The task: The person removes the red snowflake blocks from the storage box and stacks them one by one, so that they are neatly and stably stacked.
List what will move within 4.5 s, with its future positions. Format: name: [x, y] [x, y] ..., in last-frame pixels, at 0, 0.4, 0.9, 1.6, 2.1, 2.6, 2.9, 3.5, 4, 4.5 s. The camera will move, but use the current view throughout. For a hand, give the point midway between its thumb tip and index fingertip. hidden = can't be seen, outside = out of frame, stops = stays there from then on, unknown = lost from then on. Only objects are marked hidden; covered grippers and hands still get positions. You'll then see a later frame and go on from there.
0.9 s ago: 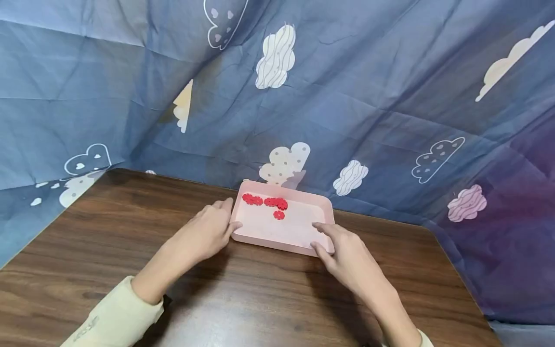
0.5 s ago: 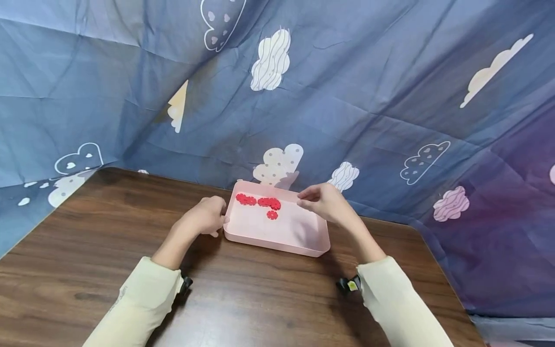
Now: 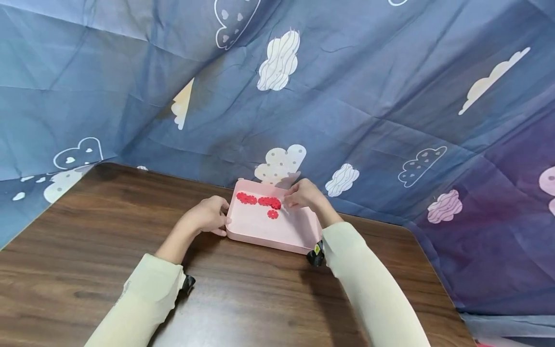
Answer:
red snowflake block: [276, 203] [275, 203] [275, 202] [276, 203] [297, 200] [324, 203] [340, 211] [347, 231] stops
right hand: [294, 200] [288, 203] [289, 202] [291, 200] [308, 199] [335, 202] [352, 211] [360, 232] stops

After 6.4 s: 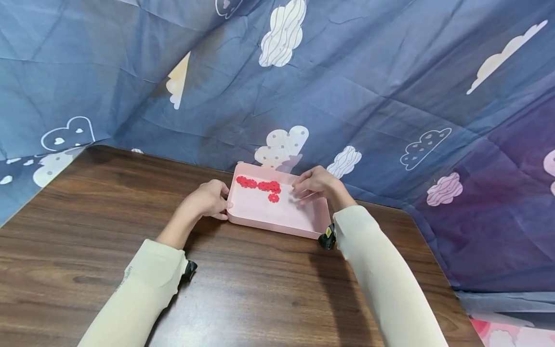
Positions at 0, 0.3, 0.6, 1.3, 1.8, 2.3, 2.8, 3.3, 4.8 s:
red snowflake block: [274, 198] [274, 198] [274, 198] [274, 197] [274, 196] [290, 189] [314, 188] [340, 195] [347, 215]
right hand: [302, 188] [291, 192] [286, 195] [285, 197] [286, 195] [303, 190] [328, 188] [354, 196] [359, 215]

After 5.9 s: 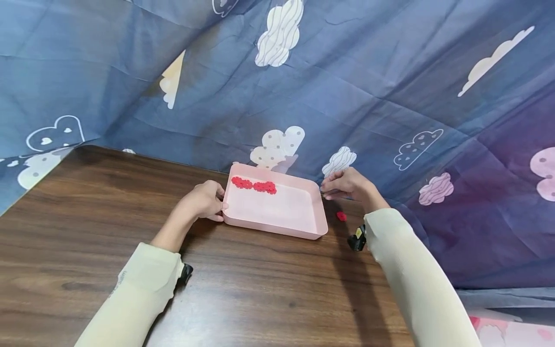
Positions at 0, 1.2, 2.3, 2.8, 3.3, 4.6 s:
red snowflake block: [270, 187] [267, 186] [272, 187] [287, 186] [306, 186] [343, 211]
right hand: [331, 188] [276, 186] [285, 185] [298, 185] [318, 185] [355, 211]

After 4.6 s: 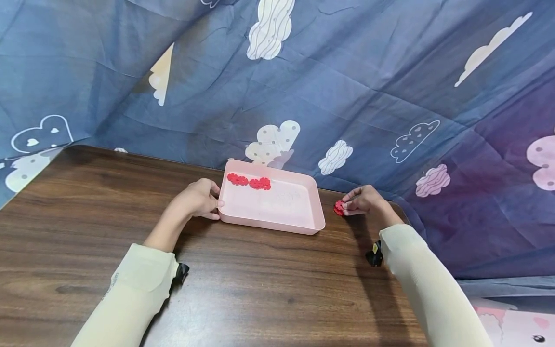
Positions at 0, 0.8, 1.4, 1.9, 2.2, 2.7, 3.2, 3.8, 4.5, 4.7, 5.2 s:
red snowflake block: [265, 182] [265, 182] [265, 182] [265, 182] [265, 182] [265, 182] [265, 185] [269, 184] [282, 181] [288, 180] [310, 182]
right hand: [352, 205] [351, 208] [347, 200] [325, 185] [308, 179] [282, 178] [275, 186] [281, 183] [293, 181] [300, 180] [321, 182]

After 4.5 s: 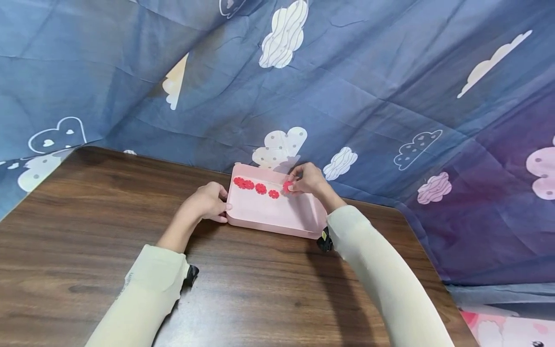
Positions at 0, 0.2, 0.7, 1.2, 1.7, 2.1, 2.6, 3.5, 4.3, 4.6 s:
red snowflake block: [288, 186] [294, 185] [316, 188] [331, 194] [346, 206] [343, 213] stops
right hand: [299, 186] [305, 186] [326, 187] [343, 193] [359, 207] [357, 213] [354, 214] [349, 201] [319, 186] [305, 185]

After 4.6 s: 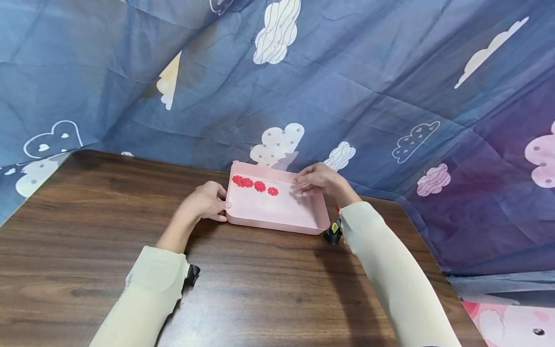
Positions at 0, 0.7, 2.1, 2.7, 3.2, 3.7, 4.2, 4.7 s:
red snowflake block: [273, 191] [273, 191] [277, 190] [288, 185] [306, 184] [330, 189] [345, 202] [344, 207]
right hand: [304, 182] [284, 190] [286, 189] [298, 184] [315, 183] [337, 188] [354, 202] [357, 208]

